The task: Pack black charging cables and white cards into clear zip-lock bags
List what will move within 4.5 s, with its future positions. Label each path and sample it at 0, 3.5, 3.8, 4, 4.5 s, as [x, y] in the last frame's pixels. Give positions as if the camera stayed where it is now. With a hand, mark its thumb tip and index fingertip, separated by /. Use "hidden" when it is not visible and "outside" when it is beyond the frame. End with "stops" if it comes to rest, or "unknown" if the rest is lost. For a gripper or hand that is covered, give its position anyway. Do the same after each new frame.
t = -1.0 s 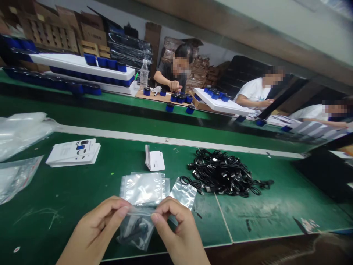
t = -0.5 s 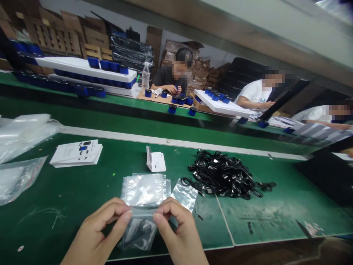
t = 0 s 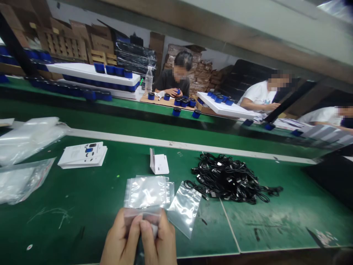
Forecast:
clear zip-lock bag: [184, 208] [136, 231] [139, 231] [140, 225] [130, 213]
right hand: [144, 220]/[139, 222] [139, 231]/[138, 237] [146, 231]/[141, 238] [151, 224]/[145, 220] [146, 229]/[136, 224]

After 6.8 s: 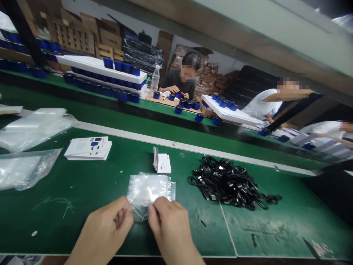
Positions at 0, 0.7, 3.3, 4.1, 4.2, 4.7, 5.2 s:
clear zip-lock bag: [141, 201] [129, 188] [129, 201] [133, 198] [134, 198] [141, 209] [137, 229]
white printed card: hidden [165, 164] [127, 197] [130, 190] [131, 190] [135, 200] [132, 233]
coiled black charging cable: hidden hidden [189, 189] [146, 220] [147, 220] [143, 213] [133, 228]
left hand: [128, 208]/[122, 223] [121, 193]/[122, 206] [148, 210]/[143, 220] [139, 222]/[144, 219] [140, 218]/[143, 218] [145, 232]/[150, 236] [144, 219]/[142, 215]
right hand: [153, 200]/[153, 212] [168, 163]/[168, 169] [193, 193]/[190, 191] [145, 241]/[140, 217] [140, 258]/[140, 213] [151, 214]/[156, 204] [152, 231]/[152, 219]

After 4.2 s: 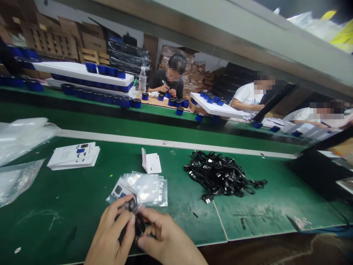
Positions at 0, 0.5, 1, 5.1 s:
clear zip-lock bag: [124, 200] [131, 210] [127, 230] hidden
white printed card: [121, 193] [124, 202] [122, 234] hidden
coiled black charging cable: [136, 219] [134, 214] [123, 230] hidden
left hand: [131, 219]/[135, 219] [135, 232]/[141, 235] [134, 220]/[134, 216] unknown
right hand: [129, 257]/[129, 214] [143, 214]/[147, 203] [141, 229]/[142, 218] [130, 222]/[129, 229]

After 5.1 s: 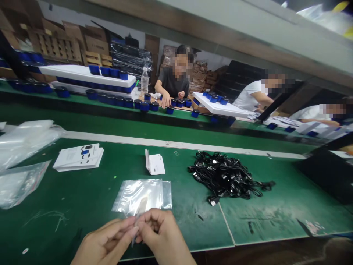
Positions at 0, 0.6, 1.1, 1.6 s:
clear zip-lock bag: [136, 221] [137, 217] [126, 208] [125, 200]
right hand: [134, 225]/[133, 231] [134, 229]/[138, 215] [147, 217]/[142, 230] [147, 173]/[155, 163]

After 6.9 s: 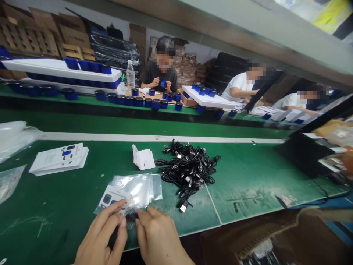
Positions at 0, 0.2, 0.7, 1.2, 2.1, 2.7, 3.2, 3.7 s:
clear zip-lock bag: [115, 204] [113, 206] [117, 205] [119, 206] [118, 223] [125, 229] [130, 227] [130, 227]
white printed card: [110, 200] [109, 202] [112, 198] [112, 200] [112, 227] [122, 233] [129, 235] [130, 233]
coiled black charging cable: [132, 217] [133, 220] [127, 213] [120, 207] [111, 221] [124, 230] [130, 231] [130, 231]
left hand: [125, 225]/[127, 221] [126, 227]/[129, 223] [125, 229]/[129, 231] [123, 226]/[127, 227] [131, 217]/[123, 225] [121, 207]/[118, 218] [128, 210]/[131, 216] [126, 209]/[129, 212]
right hand: [138, 222]/[133, 220] [136, 231]/[126, 224] [131, 229]/[126, 219] [135, 224]/[121, 218] [136, 223]/[136, 210] [144, 210]/[147, 219] [131, 211]/[132, 213] [139, 207]/[137, 216]

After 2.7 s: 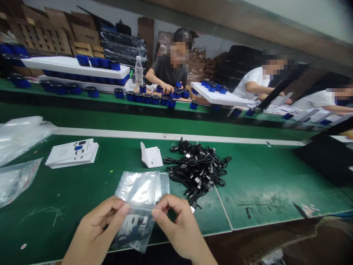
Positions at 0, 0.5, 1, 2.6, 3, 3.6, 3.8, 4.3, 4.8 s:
white printed card: [131, 232] [138, 234] [139, 232] hidden hidden hidden hidden hidden hidden
stack of clear zip-lock bags: [143, 188] [143, 188] [143, 188] [143, 188] [139, 192] [139, 193] [135, 194] [142, 191] [139, 192]
clear zip-lock bag: hidden hidden hidden hidden hidden hidden hidden [145, 245] [163, 209]
left hand: [131, 205]/[127, 216] [137, 208]/[139, 214] [135, 207]/[138, 210] unknown
right hand: [154, 210]/[157, 219] [140, 210]/[140, 211] [148, 206]/[145, 215] [137, 204]/[135, 202] [139, 192]/[136, 174] [134, 190]/[139, 186] [128, 201]/[137, 180] outside [172, 206]/[164, 201]

